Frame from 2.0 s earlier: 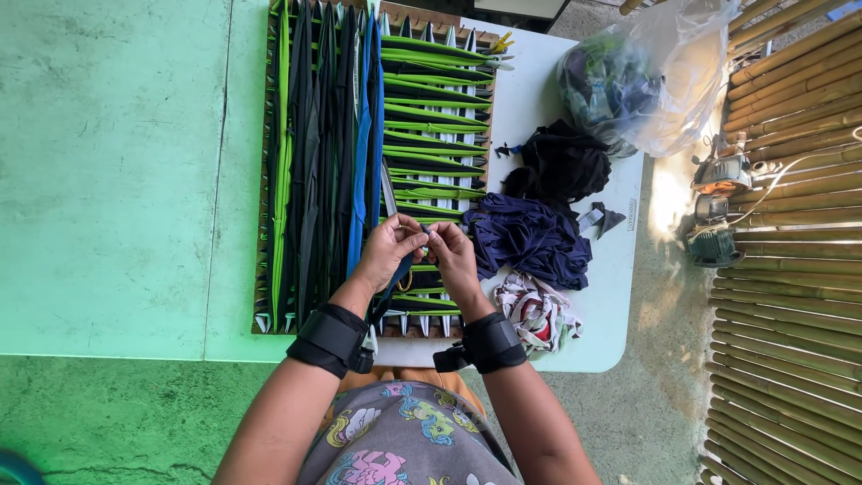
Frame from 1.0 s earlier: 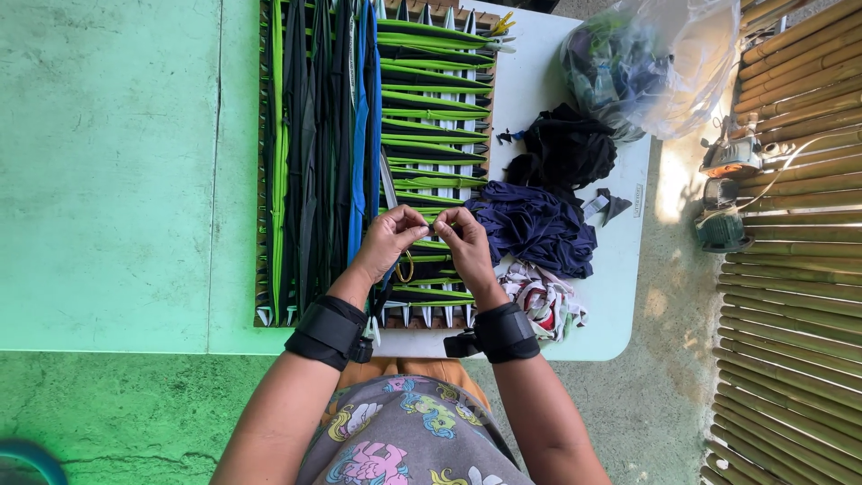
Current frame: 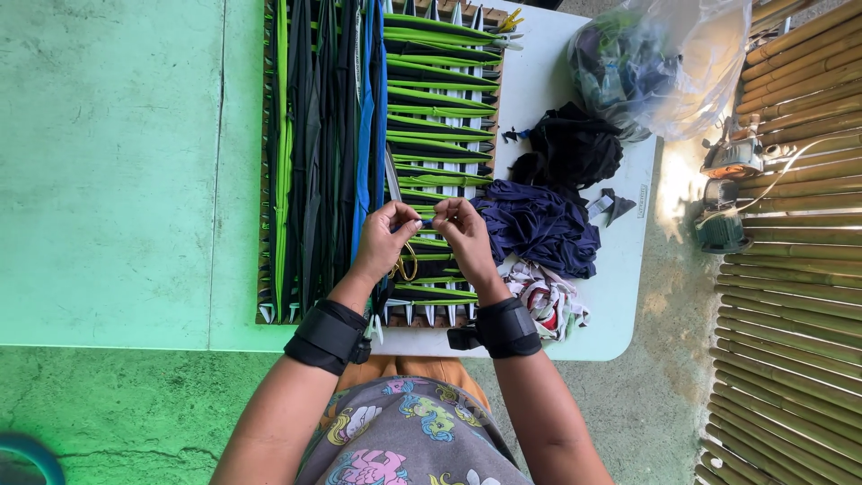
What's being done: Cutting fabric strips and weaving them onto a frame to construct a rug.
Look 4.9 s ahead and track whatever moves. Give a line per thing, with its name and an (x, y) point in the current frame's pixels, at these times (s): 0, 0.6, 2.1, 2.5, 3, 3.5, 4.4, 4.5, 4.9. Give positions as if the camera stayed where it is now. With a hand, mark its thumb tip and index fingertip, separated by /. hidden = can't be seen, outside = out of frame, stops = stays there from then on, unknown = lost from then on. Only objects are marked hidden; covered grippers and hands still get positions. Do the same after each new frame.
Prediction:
blue fabric strip: (423, 225) (418, 225) (395, 261) (397, 263) (393, 270) (392, 271) (404, 260) stops
left hand: (421, 221)/(417, 220) (418, 219)/(416, 218) (419, 217)/(418, 218) (422, 216)/(423, 215) (425, 232)/(423, 224) (422, 238)/(426, 236) (423, 228)/(423, 225) stops
right hand: (438, 220)/(438, 211) (430, 222)/(435, 221) (423, 231)/(428, 224) stops

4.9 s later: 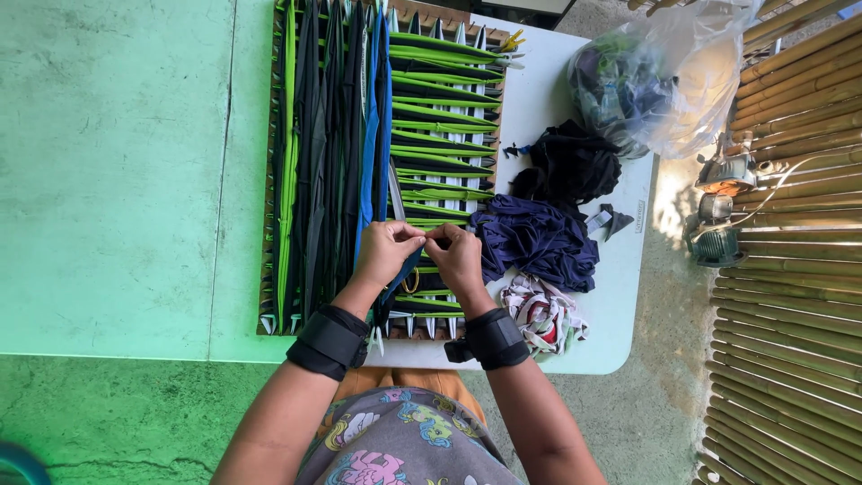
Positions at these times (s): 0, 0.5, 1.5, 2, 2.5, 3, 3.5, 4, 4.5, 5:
blue fabric strip: (405, 269) (406, 266) (408, 269) (412, 265) (417, 263) (428, 242) (434, 250) (380, 304) (360, 303) (391, 289)
left hand: (424, 237)/(423, 233) (419, 231)/(418, 233) (428, 239)/(428, 239) (429, 230)/(426, 234) (427, 232)/(427, 234) (426, 229)/(420, 228) (433, 242)/(427, 240) (428, 245)/(424, 240) (422, 256)/(414, 262) (429, 250)/(431, 263)
right hand: (426, 238)/(431, 236) (427, 235)/(428, 229) (435, 241)/(437, 235) (436, 236)/(437, 216) (441, 228)/(444, 226) (437, 243)/(439, 242) (448, 238)/(438, 225) (427, 257)/(429, 265) (431, 258)/(442, 271) (441, 240)/(438, 252)

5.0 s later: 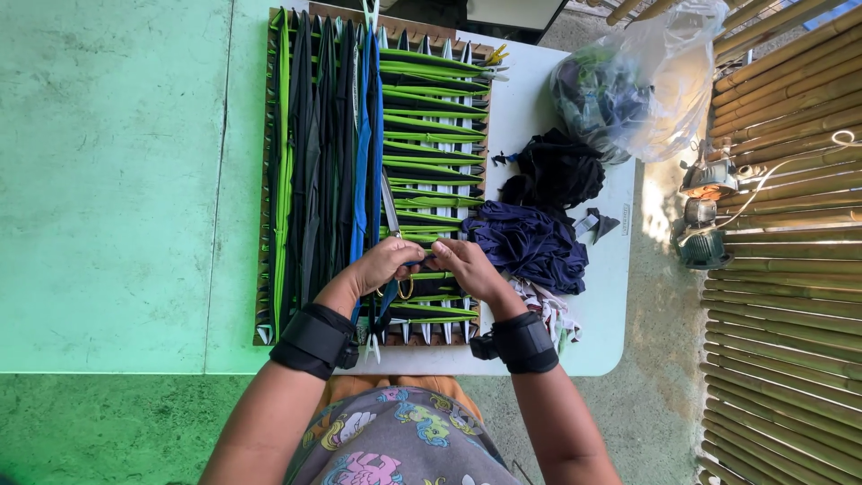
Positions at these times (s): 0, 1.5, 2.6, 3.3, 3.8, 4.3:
gold-handled scissors: (395, 230) (395, 230) (397, 231) (477, 308) (460, 280) (457, 276)
blue fabric strip: (387, 295) (379, 302) (361, 287) (375, 284) (381, 300) (381, 301)
left hand: (423, 256)/(425, 268) (418, 259)/(418, 264) (365, 235)/(361, 234) (383, 223)/(377, 223) (413, 245)/(413, 245) (419, 247)/(418, 247)
right hand: (435, 246)/(432, 258) (422, 252)/(424, 252) (395, 282)/(402, 263) (498, 350)/(489, 316) (462, 326)/(461, 280) (456, 318)/(456, 278)

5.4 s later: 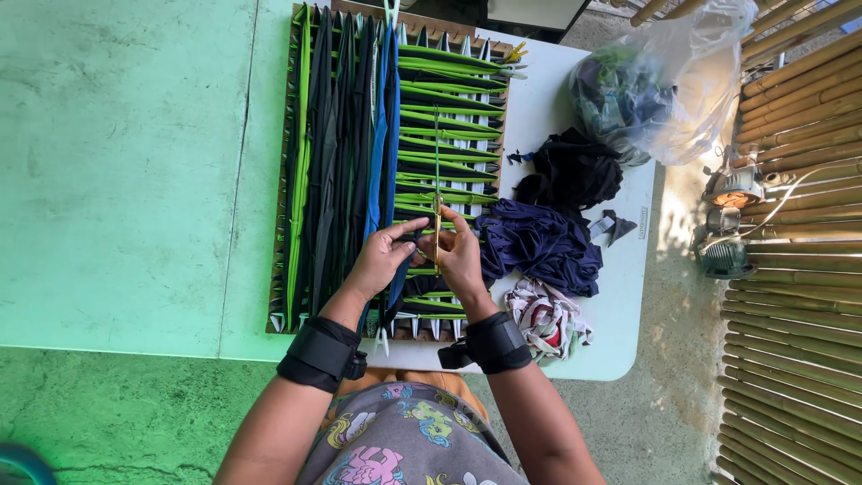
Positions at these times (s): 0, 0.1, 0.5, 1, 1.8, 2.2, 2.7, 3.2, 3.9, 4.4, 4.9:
gold-handled scissors: (438, 202) (441, 202) (451, 230) (434, 260) (439, 259) (509, 228) (554, 194) (561, 175) (563, 174) (558, 177) (557, 196)
blue fabric strip: (399, 278) (400, 277) (403, 268) (409, 268) (413, 267) (385, 281) (381, 258) stops
navy fabric strip: (415, 242) (417, 241) (431, 240) (448, 249) (451, 248) (433, 244) (443, 262) stops
left hand: (417, 244)/(428, 220) (417, 244)/(422, 229) (410, 228)/(409, 227) (417, 229)/(415, 227) (419, 229)/(417, 227) (400, 227)/(394, 210) (440, 220)/(431, 226) (441, 220)/(435, 213) (441, 217)/(440, 221) (497, 184)/(499, 177) (502, 308)/(519, 299)
right hand: (422, 241)/(437, 208) (424, 239)/(444, 206) (440, 272)/(457, 235) (423, 298)/(436, 261) (429, 294)/(438, 262) (488, 263)/(515, 231) (543, 235)/(557, 205) (548, 208)/(560, 184) (535, 212)/(549, 194) (537, 220)/(546, 213) (540, 222)/(549, 224)

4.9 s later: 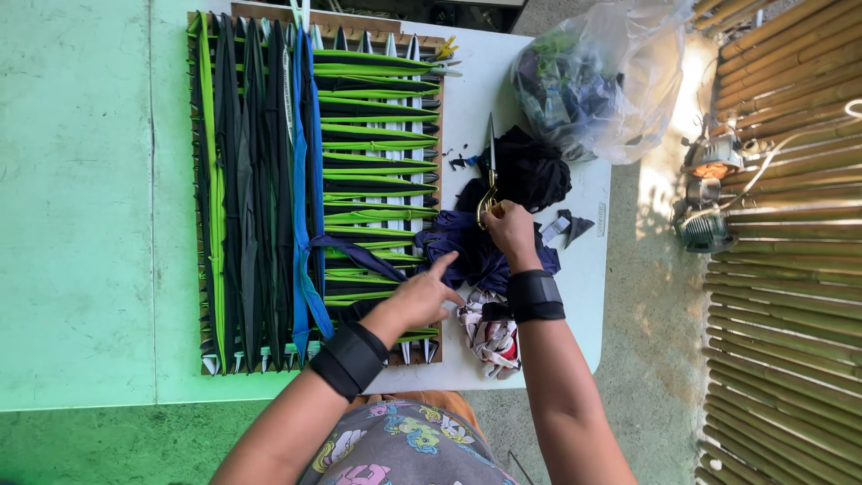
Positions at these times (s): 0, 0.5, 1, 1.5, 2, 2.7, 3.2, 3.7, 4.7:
gold-handled scissors: (492, 186) (530, 232) (520, 274) (497, 271) (459, 277) stops
bundle of navy fabric strips: (471, 249) (483, 245) (400, 201) (388, 199) (388, 199) (388, 199) (391, 185) (476, 197) (478, 198)
blue fabric strip: (312, 296) (312, 296) (312, 296) (314, 310) (308, 299) (237, 321) (240, 287) (243, 298) (261, 298)
navy fabric strip: (361, 255) (361, 255) (361, 255) (315, 248) (295, 261) (140, 236) (139, 209) (223, 175) (265, 169)
black fabric strip: (358, 310) (358, 310) (358, 310) (358, 310) (372, 292) (297, 182) (262, 127) (283, 127) (310, 136)
left hand: (445, 313)/(462, 301) (478, 279)/(477, 271) (399, 216)/(366, 188) (309, 247)/(302, 231) (315, 236)/(308, 229) (286, 150)/(298, 156) (255, 137)/(264, 144) (274, 131)/(282, 141) (307, 144)/(295, 146)
right hand: (484, 212)/(495, 214) (503, 282)/(504, 282) (495, 298)/(497, 305) (457, 284)/(465, 282) (419, 263)/(421, 262) (364, 184)/(346, 137) (405, 209)/(400, 190) (515, 212)/(521, 193) (495, 204)/(515, 169)

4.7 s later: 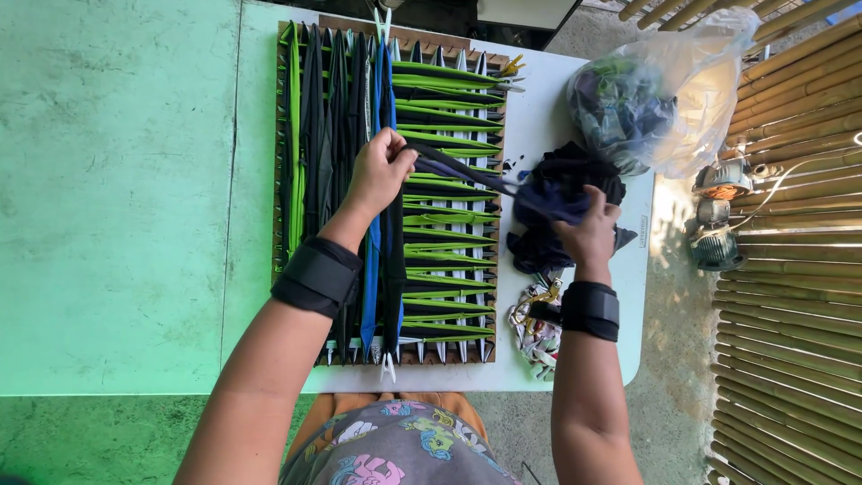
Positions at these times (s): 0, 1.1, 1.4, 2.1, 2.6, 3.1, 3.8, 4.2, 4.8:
bundle of navy fabric strips: (552, 216) (502, 130) stops
blue fabric strip: (370, 290) (403, 273) (404, 275) (410, 277) (399, 254) (389, 260) (396, 217) (401, 216) (383, 231)
navy fabric strip: (444, 168) (426, 215) (429, 186) (425, 201) outside (428, 12) (454, 81) (456, 21) (437, 85)
black fabric strip: (411, 145) (434, 220) (425, 234) (460, 220) (468, 137) (419, 139) (439, 128) (436, 133) (390, 132)
left hand: (415, 152)/(404, 153) (431, 196)/(437, 169) (433, 226)/(435, 223) (447, 177)/(443, 182) outside outside (390, 63)/(400, 35) (446, 85)/(445, 88) (396, 27)/(395, 52)
right hand: (566, 222)/(589, 192) (458, 150)/(443, 164) (459, 144)/(438, 145) (482, 151)/(477, 126) (482, 40)/(473, 31) (419, 43)/(423, 58) (455, 23)/(441, 32) (440, 31)/(428, 25) (488, 177)/(497, 151)

